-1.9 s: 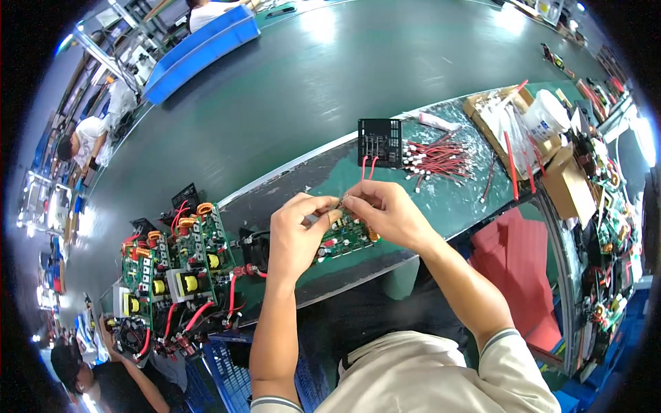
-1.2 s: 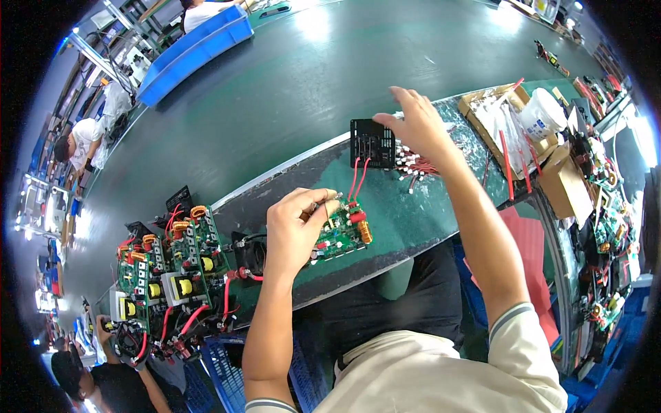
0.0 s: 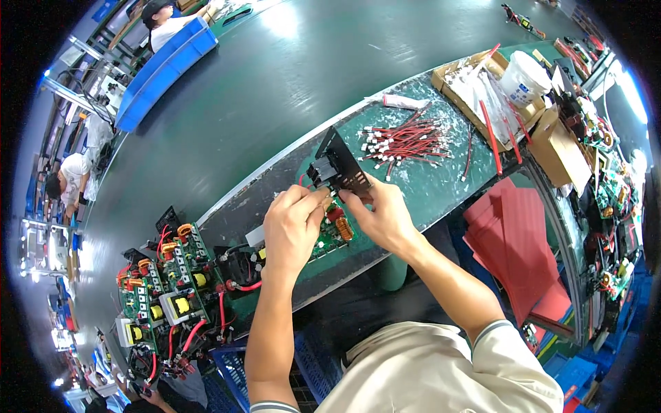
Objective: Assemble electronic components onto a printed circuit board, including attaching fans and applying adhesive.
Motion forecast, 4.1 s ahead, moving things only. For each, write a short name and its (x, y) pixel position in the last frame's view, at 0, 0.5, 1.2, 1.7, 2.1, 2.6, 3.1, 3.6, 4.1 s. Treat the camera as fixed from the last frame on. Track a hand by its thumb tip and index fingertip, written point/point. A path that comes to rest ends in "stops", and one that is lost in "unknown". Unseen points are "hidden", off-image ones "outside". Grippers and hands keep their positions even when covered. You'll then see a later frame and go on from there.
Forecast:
green circuit board assembly with fan: (320, 240) (322, 238) (331, 240) (316, 238) (310, 238) (313, 236) (319, 235) (303, 240) (301, 237)
black socket panel with red wires: (337, 165) (333, 172) (325, 157) (328, 157) (312, 158) (311, 159) (315, 164) (315, 156) (315, 156)
left hand: (316, 204)/(323, 191) (319, 206)/(321, 198) (325, 209)/(331, 190) (316, 195)/(314, 186) (303, 189)/(301, 181) (305, 194)/(307, 184) (310, 195)/(310, 189) (323, 262)/(292, 212) (320, 261)/(292, 209)
right hand: (344, 195)/(341, 182) (345, 198)/(339, 174) (335, 214)/(340, 214) (340, 166)/(349, 167) (324, 184)/(321, 173) (332, 189)/(327, 168) (329, 192)/(327, 176) (344, 253)/(327, 202) (341, 251)/(328, 205)

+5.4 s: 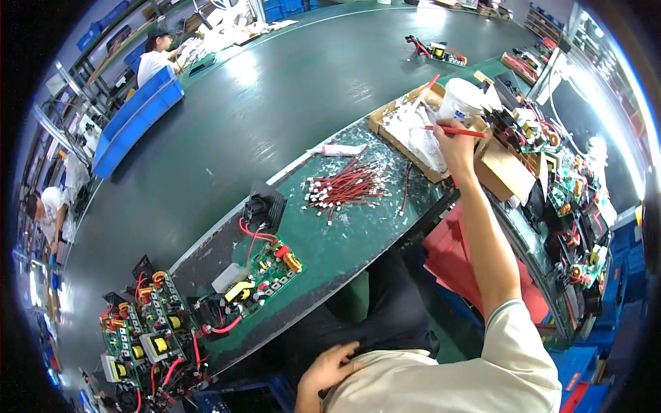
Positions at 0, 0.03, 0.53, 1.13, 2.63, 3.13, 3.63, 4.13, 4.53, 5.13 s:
green circuit board assembly with fan: (253, 281) (253, 281) (253, 281) (253, 281) (259, 277) (262, 275) (264, 274) (264, 271) (264, 268) (253, 282)
long red-handled adhesive brush: (454, 130) (451, 131) (463, 141) (479, 151) (331, 282) (315, 297) (338, 261) (326, 268) (318, 286) (450, 185)
left hand: (353, 359)/(348, 343) (359, 368)/(354, 350) (338, 361)/(336, 338) (267, 304)/(237, 288) (290, 299)/(241, 278) stops
right hand: (431, 128)/(432, 125) (432, 129)/(432, 126) (440, 139)/(441, 136) (459, 145)/(454, 134) (305, 278)/(296, 275) (289, 293)/(278, 293) (318, 265)/(306, 255) (301, 285)/(289, 280) (286, 295)/(275, 297) (443, 171)/(440, 158)

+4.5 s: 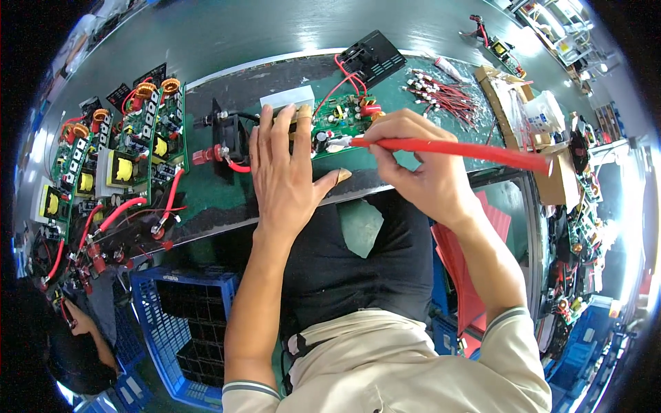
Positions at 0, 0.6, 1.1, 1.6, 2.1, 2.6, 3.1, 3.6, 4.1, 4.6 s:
green circuit board assembly with fan: (315, 126) (279, 142) (277, 20) (199, 39) stops
black socket panel with red wires: (372, 60) (372, 60) outside (218, 9) stops
long red-handled adhesive brush: (449, 148) (531, 156) (517, 129) stops
green circuit board assembly with fan: (499, 50) (499, 50) (499, 50) (499, 50) (499, 50) (449, 37) hidden (349, 100) (356, 88) (356, 88)
left hand: (338, 172)/(308, 109) (228, 166)/(187, 118) (216, 4)/(193, 4) outside (441, 8)/outside (435, 8)/(417, 1) unknown
right hand: (378, 147)/(371, 137) (530, 143)/(534, 132) (514, 143)/(514, 125) (426, 98)/(427, 74) (429, 60)/(382, 50) (433, 122)/(360, 119) (542, 136)/(520, 120) (428, 129)/(418, 124) (386, 56)/(380, 33) (402, 48)/(383, 25)

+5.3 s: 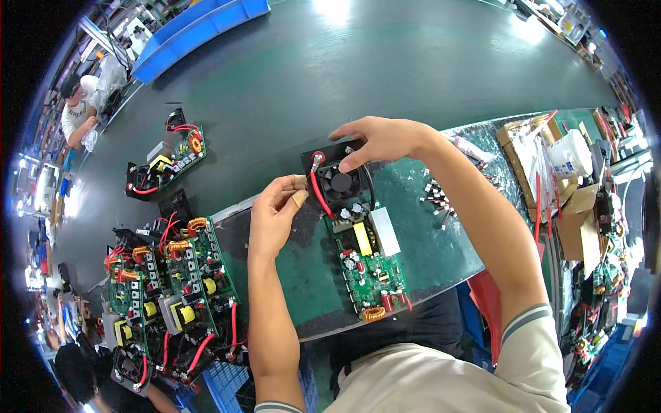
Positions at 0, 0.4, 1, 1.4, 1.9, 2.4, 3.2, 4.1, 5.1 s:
green circuit board assembly with fan: (362, 240) (363, 242) (379, 255) (369, 250) (362, 255) (359, 253) (354, 258) (348, 257) (351, 264)
left hand: (305, 194)/(301, 176) (344, 201)/(330, 158) (356, 250)/(369, 219) (335, 236)/(345, 213) (326, 203)/(327, 180) (327, 176)/(327, 153) (326, 209)/(326, 186) (324, 204)/(320, 178) (375, 239)/(374, 196)
right hand: (341, 166)/(335, 134) (365, 177)/(348, 148) (276, 205)/(304, 207) (349, 168)/(352, 177) (374, 199)/(368, 199) (372, 197)/(370, 197) (376, 206)/(367, 200) (372, 211)/(367, 210) (371, 209)/(367, 210)

